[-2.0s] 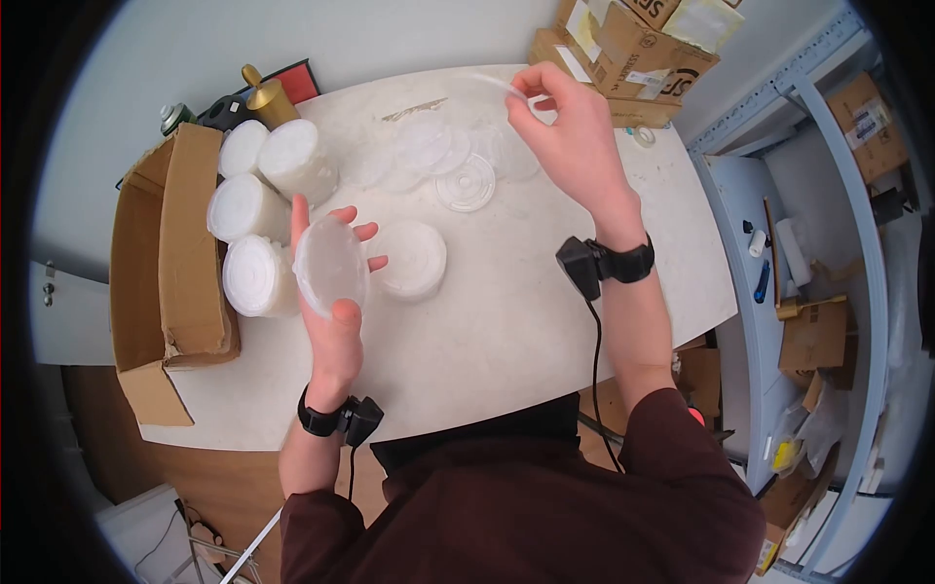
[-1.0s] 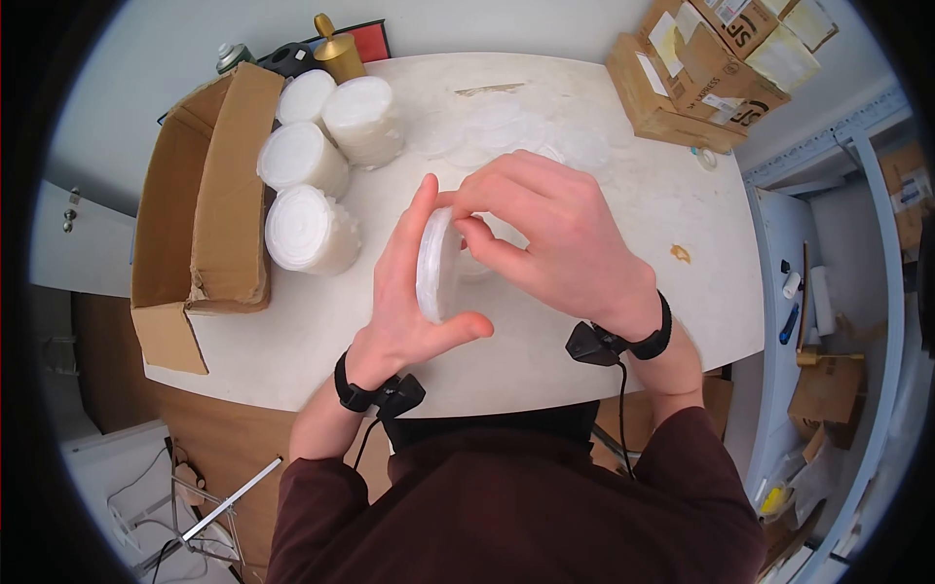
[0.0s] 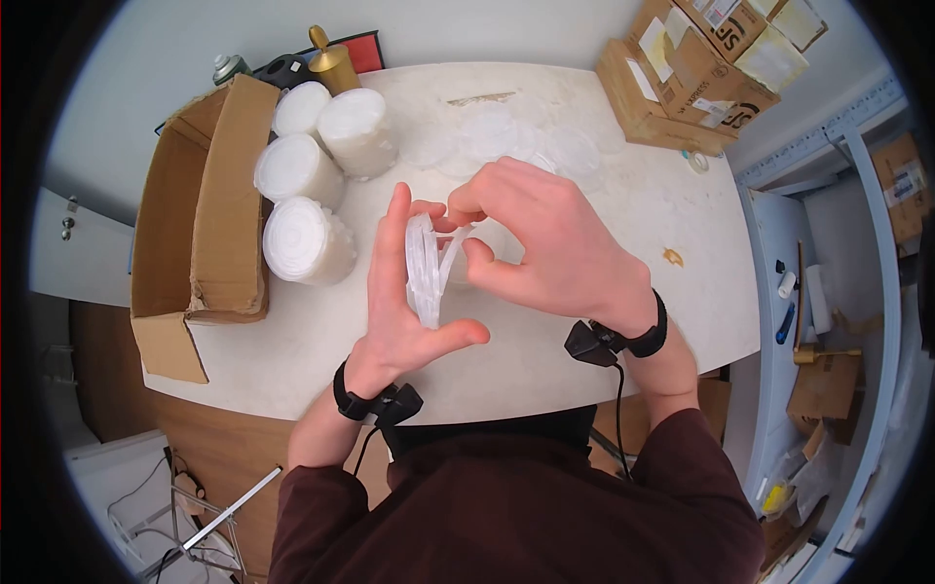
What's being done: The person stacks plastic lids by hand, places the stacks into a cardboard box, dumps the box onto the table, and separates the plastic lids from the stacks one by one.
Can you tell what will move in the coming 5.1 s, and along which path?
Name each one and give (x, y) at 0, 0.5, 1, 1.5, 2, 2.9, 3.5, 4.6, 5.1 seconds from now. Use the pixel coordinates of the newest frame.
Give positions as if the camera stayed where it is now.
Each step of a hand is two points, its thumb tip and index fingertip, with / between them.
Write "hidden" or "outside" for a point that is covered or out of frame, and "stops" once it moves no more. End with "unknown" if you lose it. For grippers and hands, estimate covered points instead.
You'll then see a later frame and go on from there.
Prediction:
thin stack of clear plastic lids: (422, 270) (389, 236) (397, 230) (412, 245) (421, 252) (400, 235) (431, 258) (413, 246) (577, 110)
clear plastic lid: (451, 258) (474, 247) hidden hidden hidden hidden hidden hidden hidden
clear plastic lid: hidden hidden hidden hidden (435, 253) (621, 94) hidden hidden hidden
left hand: (492, 353)/(395, 182) (422, 302)/(361, 168) (334, 220)/(386, 164) (442, 263)/(419, 176) (387, 272)/(437, 178) (323, 212)/(414, 172) (389, 292)/(449, 185) (336, 241)/(423, 197) (425, 232)/(421, 194)
right hand: (482, 238)/(472, 224) (520, 229)/(523, 215) (565, 146)/(569, 135) (470, 230)/(451, 210) (474, 219)/(481, 215) (635, 102)/(642, 102) (466, 239)/(452, 219) (505, 195)/(497, 159) (600, 106)/(602, 96)

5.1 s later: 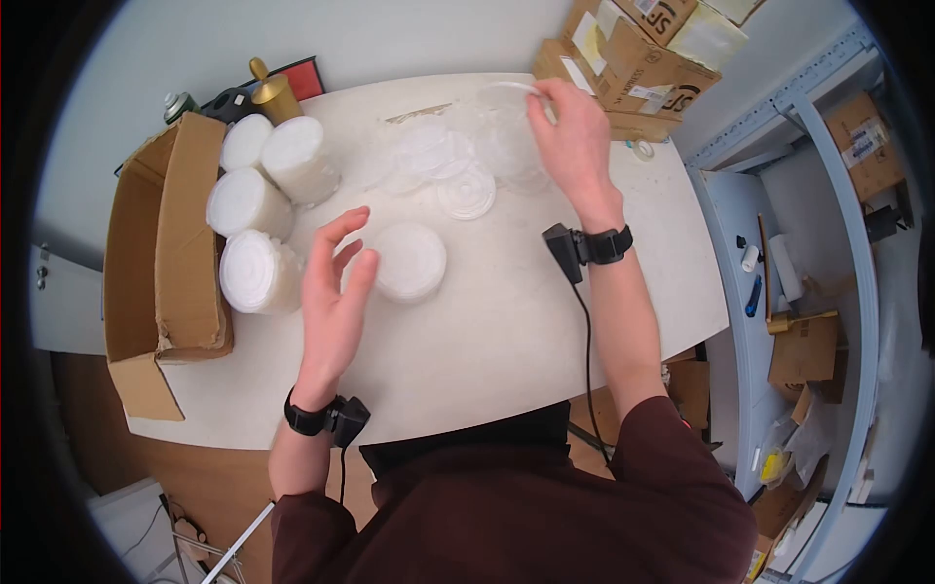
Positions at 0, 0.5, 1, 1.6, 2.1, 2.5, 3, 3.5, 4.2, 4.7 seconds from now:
thick stack of clear plastic lids: (408, 261) (408, 261) (400, 259) (386, 255) (352, 246) (346, 259) (351, 256) (357, 246) (316, 247) (324, 252)
left hand: (363, 252)/(359, 215) (427, 306)/(395, 220) (415, 293)/(383, 213) (409, 284)/(372, 207) (385, 270)/(326, 189) (381, 296)/(344, 190) (366, 295)/(344, 191) (324, 277)/(347, 195) (337, 271)/(311, 193) (366, 277)/(315, 192)
right hand: (529, 106)/(532, 97) (467, 172)/(464, 145) (443, 251)/(417, 219) (440, 242)/(404, 209) (399, 243)/(390, 214) (402, 228)/(391, 210) (406, 244)/(381, 210) (393, 262)/(390, 220) (384, 266)/(383, 249) (398, 271)/(394, 264)

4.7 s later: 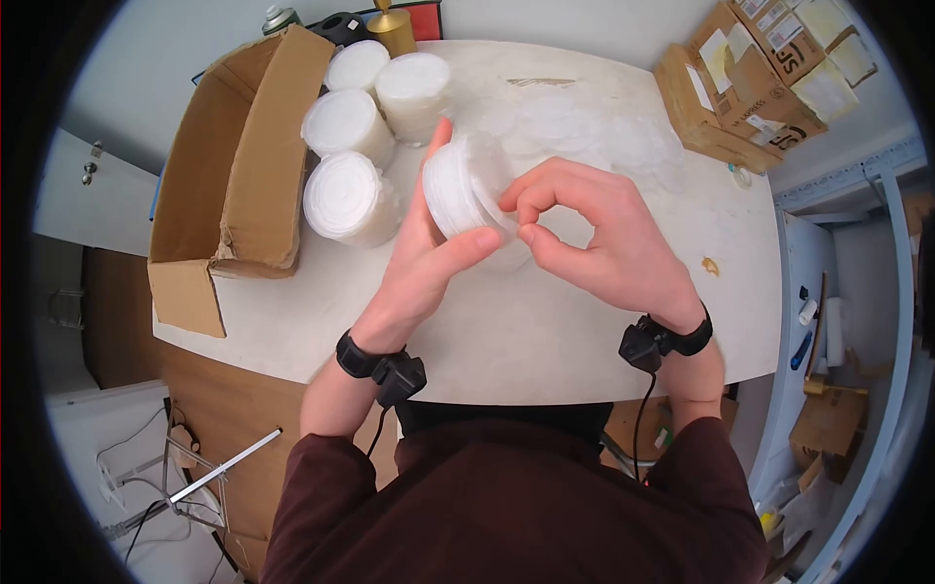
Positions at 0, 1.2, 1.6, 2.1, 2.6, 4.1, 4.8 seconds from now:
thick stack of clear plastic lids: (466, 190) (493, 207) (494, 210) (500, 214) (499, 212) (505, 214) (481, 205)
left hand: (500, 229)/(440, 129) (534, 261)/(450, 128) (535, 265)/(453, 131) (534, 266)/(468, 133) (533, 263)/(465, 131) (538, 261)/(457, 134) (533, 249)/(447, 130)
right hand: (532, 231)/(531, 223) (549, 240)/(553, 225) (547, 243)/(547, 237) (553, 239)/(552, 233) (546, 239)/(541, 230) (561, 234)/(558, 223) (607, 172)/(615, 177)

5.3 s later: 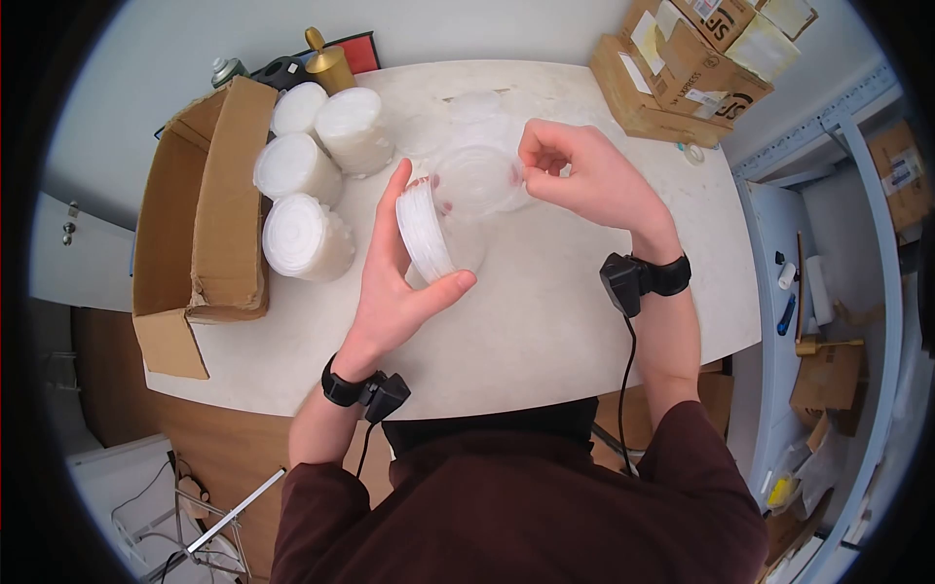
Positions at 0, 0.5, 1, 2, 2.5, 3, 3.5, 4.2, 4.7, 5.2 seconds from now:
thick stack of clear plastic lids: (425, 232) (419, 224) (440, 234) (420, 228) (438, 232) (437, 232) (437, 231) (427, 227) (443, 239) (442, 240)
clear plastic lid: (478, 181) (497, 152) hidden hidden hidden hidden hidden hidden hidden hidden
left hand: (474, 279)/(403, 163) (466, 261)/(379, 160) (489, 283)/(390, 164) (472, 264)/(385, 161) (486, 278)/(390, 164) (483, 276)/(390, 163) (481, 269)/(390, 164) (483, 268)/(384, 163) (494, 286)/(401, 164) (490, 286)/(402, 168)
right hand: (532, 177)/(532, 172) (532, 150)/(530, 138) (481, 255)/(484, 249) (545, 153)/(545, 161) (482, 235)/(484, 229) (479, 256)/(484, 251) (488, 256)/(490, 247) (542, 134)/(550, 128) (474, 249)/(478, 245) (483, 232)/(484, 235)

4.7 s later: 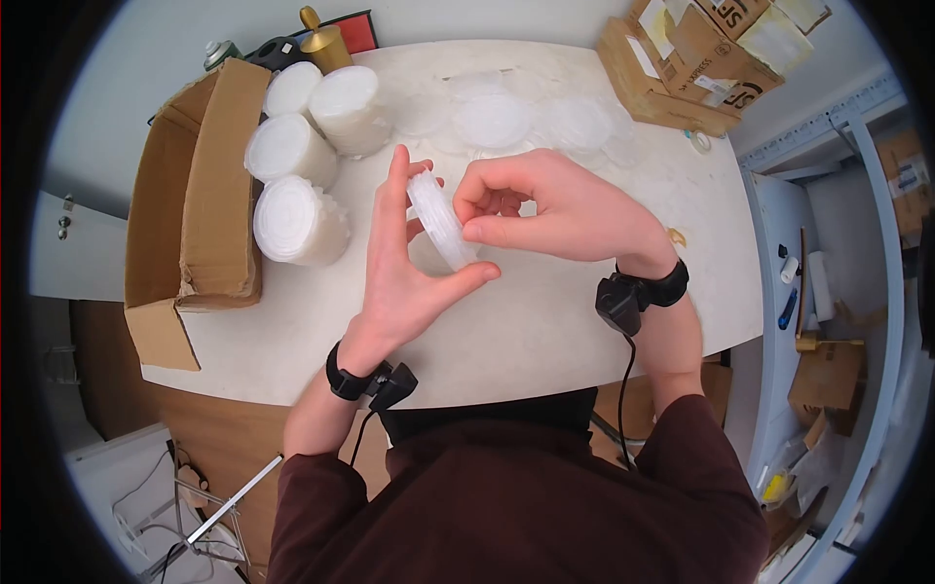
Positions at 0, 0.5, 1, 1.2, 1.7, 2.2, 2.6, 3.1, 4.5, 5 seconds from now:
thick stack of clear plastic lids: (441, 222) (440, 223) (409, 208) (420, 211) (433, 217) (435, 215) (447, 224) (451, 225) stops
clear plastic lid: hidden (468, 222) (509, 120) hidden hidden hidden hidden hidden hidden hidden
clear plastic lid: hidden hidden hidden hidden (461, 203) (518, 121) hidden hidden hidden hidden
left hand: (495, 272)/(397, 143) (490, 272)/(398, 147) (463, 235)/(375, 143) (472, 243)/(378, 144) (474, 251)/(392, 142) (473, 250)/(392, 143) (492, 269)/(405, 146) (495, 277)/(418, 149) (495, 278)/(428, 156) (496, 280)/(428, 156)
right hand: (474, 232)/(478, 229) (484, 215)/(484, 219) (551, 124)/(553, 133) (563, 110)/(568, 113) (484, 222)/(490, 212) (563, 122)/(563, 118) (516, 157)/(519, 145) (485, 235)/(490, 233) (477, 251)/(487, 242) (478, 245)/(486, 245)

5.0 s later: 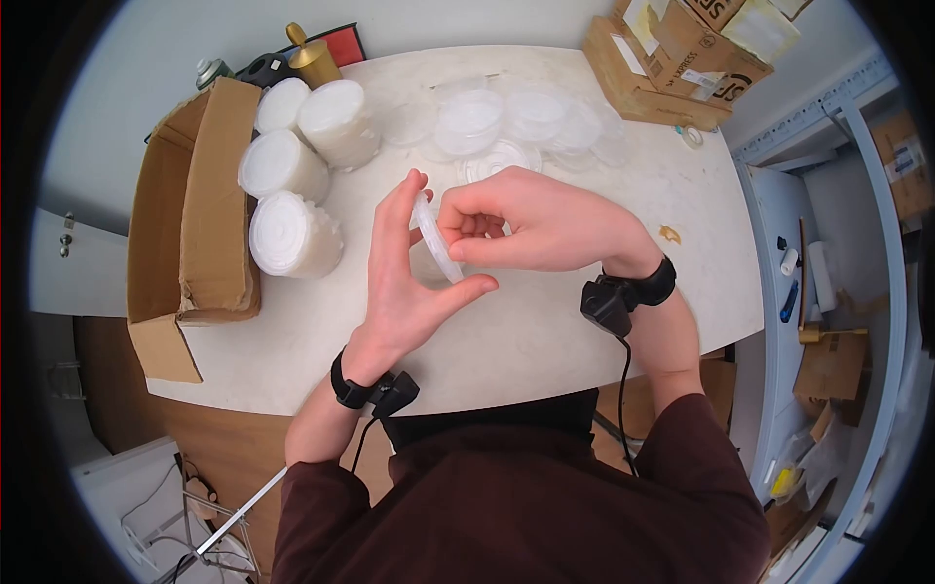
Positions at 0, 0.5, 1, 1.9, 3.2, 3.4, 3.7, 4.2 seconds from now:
clear plastic lid: hidden (478, 200) (525, 114) hidden hidden hidden hidden hidden
short stack of clear plastic lids: (447, 238) (447, 238) (447, 238) hidden (433, 263) (439, 276) (443, 286) (447, 294)
clear plastic lid: hidden hidden hidden hidden hidden hidden (453, 268) (487, 111)
left hand: (485, 286)/(412, 167) (482, 275)/(408, 169) (481, 272)/(414, 170) (470, 276)/(427, 177) (396, 201)/(398, 178) (395, 198)/(399, 177) (417, 221)/(413, 196) (435, 312)/(439, 254)
right hand: (462, 253)/(470, 252) (513, 177)/(522, 184) (554, 110)/(565, 115) (474, 243)/(482, 238) (452, 279)/(430, 214) (459, 294)/(438, 231) (468, 277)/(463, 240) (501, 130)/(506, 116)

